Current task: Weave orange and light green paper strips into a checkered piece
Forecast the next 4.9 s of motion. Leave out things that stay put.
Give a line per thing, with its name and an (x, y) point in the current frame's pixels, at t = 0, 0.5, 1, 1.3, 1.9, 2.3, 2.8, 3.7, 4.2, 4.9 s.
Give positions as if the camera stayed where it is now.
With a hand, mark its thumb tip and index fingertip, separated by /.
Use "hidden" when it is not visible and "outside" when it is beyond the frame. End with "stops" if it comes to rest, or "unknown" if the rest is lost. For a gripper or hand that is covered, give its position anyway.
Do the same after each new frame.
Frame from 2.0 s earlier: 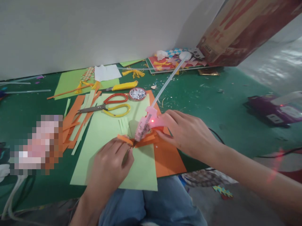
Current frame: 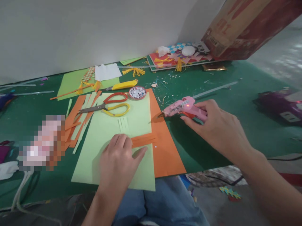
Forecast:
pink hot glue gun: (187, 107) (183, 109) (182, 113) (182, 113) (182, 113) (182, 113) (182, 113) (185, 110) (166, 125) (157, 127)
woven orange and green paper strips: (133, 141) (130, 142) (129, 144) (133, 148) (129, 151) (128, 153) (126, 156) (129, 150) (128, 152) (128, 152)
left hand: (143, 145)/(132, 149) (126, 151)/(130, 146) (117, 151)/(126, 147) (118, 152)/(131, 147) (121, 148)/(129, 142) (121, 150)/(130, 146) (122, 151)/(127, 149) (124, 143)/(124, 148) stops
right hand: (182, 116)/(194, 110) (179, 117)/(186, 105) (148, 141)/(148, 136) (152, 146)/(156, 150) (137, 179)/(136, 162) (135, 174)/(137, 165) (126, 150)/(127, 151) (180, 117)/(188, 117) (165, 133)/(172, 127) (159, 134)/(163, 131)

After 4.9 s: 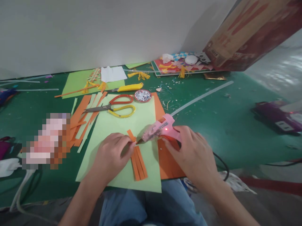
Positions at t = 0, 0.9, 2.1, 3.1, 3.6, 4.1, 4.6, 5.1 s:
pink hot glue gun: (166, 128) (166, 129) (174, 128) (195, 125) (197, 122) (200, 122) (202, 120) (203, 120)
woven orange and green paper strips: (136, 152) (136, 152) (137, 151) (138, 150) (139, 150) (138, 150) (139, 158) (140, 155)
left hand: (132, 141)/(130, 148) (132, 142)/(131, 147) (134, 140)/(135, 143) (140, 154)/(137, 143) (136, 147)/(136, 143) (142, 156)/(138, 146) (142, 139)/(139, 138) (141, 136)/(138, 140)
right hand: (167, 135)/(171, 133) (169, 136)/(171, 135) (171, 137)/(179, 133) (188, 132)/(199, 130) (191, 130)/(202, 129) (192, 129)/(205, 130) (195, 127)/(208, 129) (198, 127)/(209, 129)

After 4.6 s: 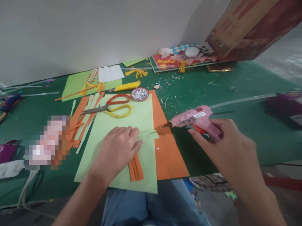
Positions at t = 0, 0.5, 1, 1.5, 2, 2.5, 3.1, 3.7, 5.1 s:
pink hot glue gun: (199, 119) (201, 119) (200, 119) (166, 124) (159, 125) (159, 125) (160, 125) (187, 119) (192, 121)
woven orange and green paper strips: (134, 159) (135, 157) (135, 156) (133, 150) (132, 150) (133, 150) (133, 149) (135, 149) (122, 154)
left hand: (138, 139)/(135, 139) (136, 137)/(133, 141) (132, 137)/(133, 142) (127, 140)/(129, 140) (126, 142)/(128, 138) (129, 145)/(130, 136) (126, 141)/(128, 139) (128, 140)/(131, 138) (119, 136)/(119, 124)
right hand: (191, 126)/(207, 128) (194, 126)/(208, 128) (193, 128)/(207, 127) (168, 133)/(174, 129) (165, 133)/(166, 131) (166, 133)/(167, 130) (163, 134)/(167, 130) (183, 127)/(193, 123) (119, 146)/(119, 152)

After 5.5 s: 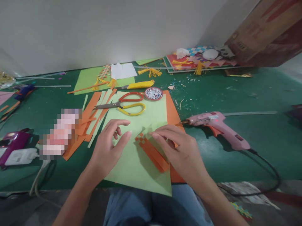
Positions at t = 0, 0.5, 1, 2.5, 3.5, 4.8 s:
woven orange and green paper strips: (146, 143) (143, 147) (142, 145) (148, 155) (148, 155) (151, 154)
left hand: (128, 131)/(129, 126) (138, 134)/(137, 129) (144, 143)/(137, 132) (147, 162)/(136, 148) (146, 157)/(138, 143) (144, 149)/(138, 148)
right hand: (155, 134)/(150, 140) (142, 143)/(143, 151) (154, 144)/(145, 142) (171, 147)/(161, 146) (175, 148)/(172, 157) (154, 152)/(157, 160)

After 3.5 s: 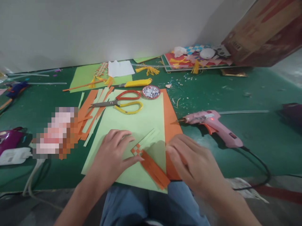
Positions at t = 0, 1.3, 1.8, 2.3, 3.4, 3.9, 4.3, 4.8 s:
pink hot glue gun: (212, 122) (212, 122) (212, 122) (211, 120) (205, 100) stops
woven orange and green paper strips: (144, 153) (147, 152) (141, 154) (131, 120) (136, 134) stops
left hand: (142, 156)/(134, 142) (140, 148)/(135, 147) (135, 147)/(130, 145) (127, 117)/(123, 107) (135, 129)/(139, 117) (143, 128)/(142, 119) (142, 125)/(142, 122) (142, 127)/(140, 126)
right hand: (170, 146)/(168, 155) (150, 150)/(153, 159) (187, 129)/(186, 137) (218, 134)/(214, 134) (153, 113)/(161, 123) (152, 116)/(160, 124) (153, 116)/(159, 124) (149, 119)/(154, 125)

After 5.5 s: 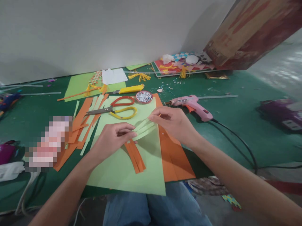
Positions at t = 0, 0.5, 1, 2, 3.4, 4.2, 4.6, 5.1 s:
woven orange and green paper strips: (134, 141) (133, 142) (134, 143) (132, 137) (138, 137) (136, 132) (136, 128) (135, 129)
left hand: (139, 134)/(135, 133) (138, 135)/(138, 134) (139, 136)/(140, 136) (136, 130)/(134, 129) (134, 129)/(127, 139) (134, 125)/(126, 135) (138, 127)/(130, 138) (137, 127)/(136, 138)
right hand: (150, 116)/(152, 123) (142, 128)/(143, 131) (148, 122)/(147, 128) (142, 122)/(153, 131) (132, 137)/(152, 138) (136, 134)/(142, 136) (139, 129)/(140, 130) (141, 132)/(139, 139)

